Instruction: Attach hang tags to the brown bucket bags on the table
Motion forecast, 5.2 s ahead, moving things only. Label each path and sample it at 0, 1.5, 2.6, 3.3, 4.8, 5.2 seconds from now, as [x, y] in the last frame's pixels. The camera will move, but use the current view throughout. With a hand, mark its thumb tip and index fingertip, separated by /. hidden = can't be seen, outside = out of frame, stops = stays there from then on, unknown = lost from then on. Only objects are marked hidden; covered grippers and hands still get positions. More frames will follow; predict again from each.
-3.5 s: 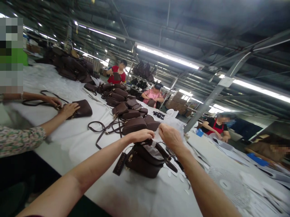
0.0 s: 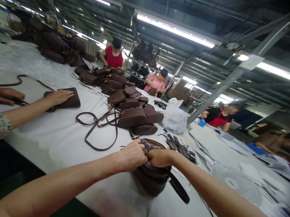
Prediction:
brown bucket bag: [152, 170] [158, 188] [156, 177] [156, 178] [175, 194] [173, 194]

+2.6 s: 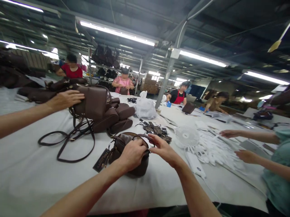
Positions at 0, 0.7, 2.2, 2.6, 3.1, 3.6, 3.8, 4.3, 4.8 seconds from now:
brown bucket bag: [130, 156] [131, 156] [145, 159] [145, 161] [142, 166] [143, 167] [146, 166] [148, 163] [146, 163]
left hand: [144, 152]/[145, 152] [146, 151]/[148, 148] [140, 140]/[139, 144] [136, 158]/[140, 147] [145, 172]/[146, 161] [147, 169]/[150, 164] [151, 166]/[153, 166] [153, 163]/[154, 164] [147, 160]/[150, 160]
right hand: [149, 151]/[146, 139] [149, 147]/[151, 145] [158, 154]/[160, 153] [161, 150]/[161, 148] [148, 147]/[150, 147] [152, 150]/[154, 154] [153, 152]/[157, 156] [155, 149]/[157, 156] [155, 153]/[155, 153]

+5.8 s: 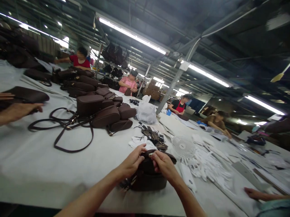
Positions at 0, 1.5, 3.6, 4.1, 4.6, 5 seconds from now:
brown bucket bag: [149, 173] [172, 189] hidden hidden hidden hidden
brown bucket bag: [106, 116] [106, 116] [91, 125] [79, 125] [116, 176] [132, 166]
left hand: [143, 162]/[147, 155] [151, 161]/[156, 145] [91, 135]/[95, 126] [73, 125]/[74, 125] [111, 209]/[121, 192] [104, 191]/[111, 171]
right hand: [150, 155]/[151, 163] [184, 177]/[189, 185] unknown

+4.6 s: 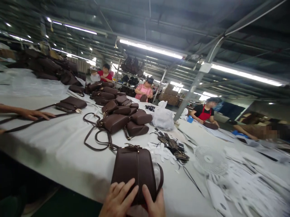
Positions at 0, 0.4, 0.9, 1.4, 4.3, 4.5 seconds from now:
brown bucket bag: [134, 174] [148, 166] [145, 170] [147, 172] [149, 159] [141, 165]
left hand: [129, 203]/[138, 189] [123, 185]/[130, 168] [134, 160]/[139, 145] [140, 153]/[152, 153] unknown
right hand: [144, 190]/[150, 181] [159, 175]/[164, 161] [160, 171]/[156, 167] [167, 165]/[167, 160] [156, 167]/[157, 159] [158, 167]/[157, 157]

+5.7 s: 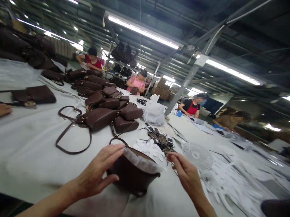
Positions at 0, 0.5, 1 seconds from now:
black hang tag with string: hidden [172, 151] [186, 158]
right hand: [170, 161]/[166, 158] [172, 154]/[167, 151] [183, 151]/[178, 148]

